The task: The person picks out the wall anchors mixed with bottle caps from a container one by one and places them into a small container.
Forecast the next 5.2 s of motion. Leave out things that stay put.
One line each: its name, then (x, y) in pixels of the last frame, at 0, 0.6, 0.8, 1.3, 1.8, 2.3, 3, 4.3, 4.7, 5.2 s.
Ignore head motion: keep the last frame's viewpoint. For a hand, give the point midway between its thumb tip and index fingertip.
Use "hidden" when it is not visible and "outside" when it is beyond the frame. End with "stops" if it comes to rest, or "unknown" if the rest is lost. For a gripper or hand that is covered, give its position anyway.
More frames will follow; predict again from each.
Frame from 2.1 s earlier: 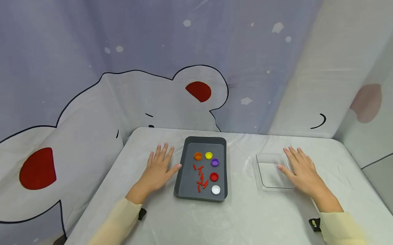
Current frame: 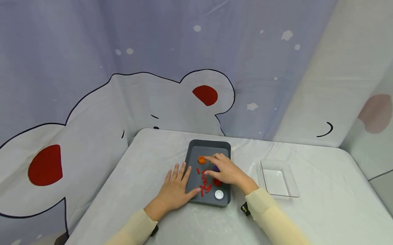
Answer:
red wall anchor: (198, 171) (198, 171) (198, 171) (198, 171) (203, 165) (227, 161) (252, 162) hidden hidden (271, 180)
right hand: (203, 165) (196, 170) (196, 170) (195, 171) (201, 167) (223, 162) (249, 164) (252, 166) (235, 165) (220, 166)

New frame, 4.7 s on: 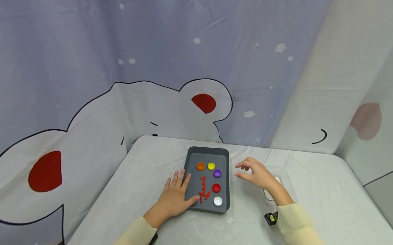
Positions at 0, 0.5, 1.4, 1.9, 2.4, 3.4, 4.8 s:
right hand: (233, 171) (219, 171) (203, 181) (202, 190) (200, 191) (198, 193) (199, 200)

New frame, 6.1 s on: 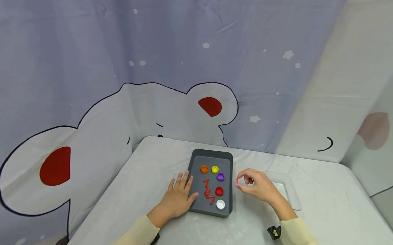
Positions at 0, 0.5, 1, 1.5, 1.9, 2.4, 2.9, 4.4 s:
red wall anchor: (237, 181) (259, 181) (278, 181) (281, 195) stops
right hand: (235, 182) (256, 182) (275, 183) (281, 182) (269, 178) (248, 174) (234, 174) (207, 191)

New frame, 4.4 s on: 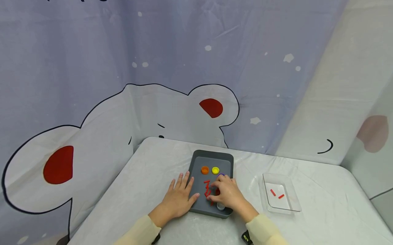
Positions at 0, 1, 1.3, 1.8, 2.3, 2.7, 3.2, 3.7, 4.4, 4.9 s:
red wall anchor: (208, 193) (208, 193) (208, 193) (208, 193) (208, 193) (208, 193) (207, 194) (207, 194) (208, 191) (221, 183)
right hand: (207, 191) (207, 194) (208, 193) (209, 192) (208, 194) (206, 196) (204, 196) (205, 196) (206, 191) (219, 183)

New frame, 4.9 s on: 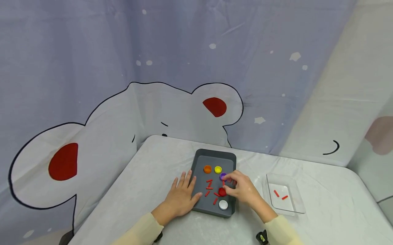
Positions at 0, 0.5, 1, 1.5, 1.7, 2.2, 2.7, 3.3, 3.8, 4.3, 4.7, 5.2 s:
red wall anchor: (223, 183) (242, 183) (265, 183) (282, 185) (284, 187) (280, 196) (275, 205) stops
right hand: (221, 183) (239, 184) (262, 184) (278, 185) (280, 186) (284, 185) (265, 184) (244, 180) (227, 182) (213, 186) (207, 192) (206, 194)

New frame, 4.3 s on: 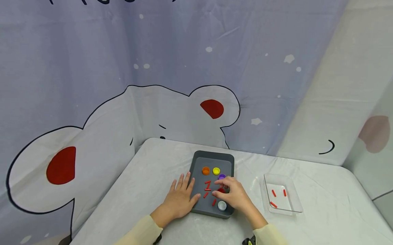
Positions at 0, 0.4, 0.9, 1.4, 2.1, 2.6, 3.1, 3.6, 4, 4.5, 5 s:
red wall anchor: (206, 195) (206, 195) (206, 195) (206, 195) (206, 194) (212, 190) (225, 182) (240, 181) (256, 180) (276, 182) (287, 185)
right hand: (211, 187) (205, 194) (205, 195) (203, 195) (204, 195) (211, 190) (223, 183) (238, 181) (253, 180) (273, 183) (285, 186)

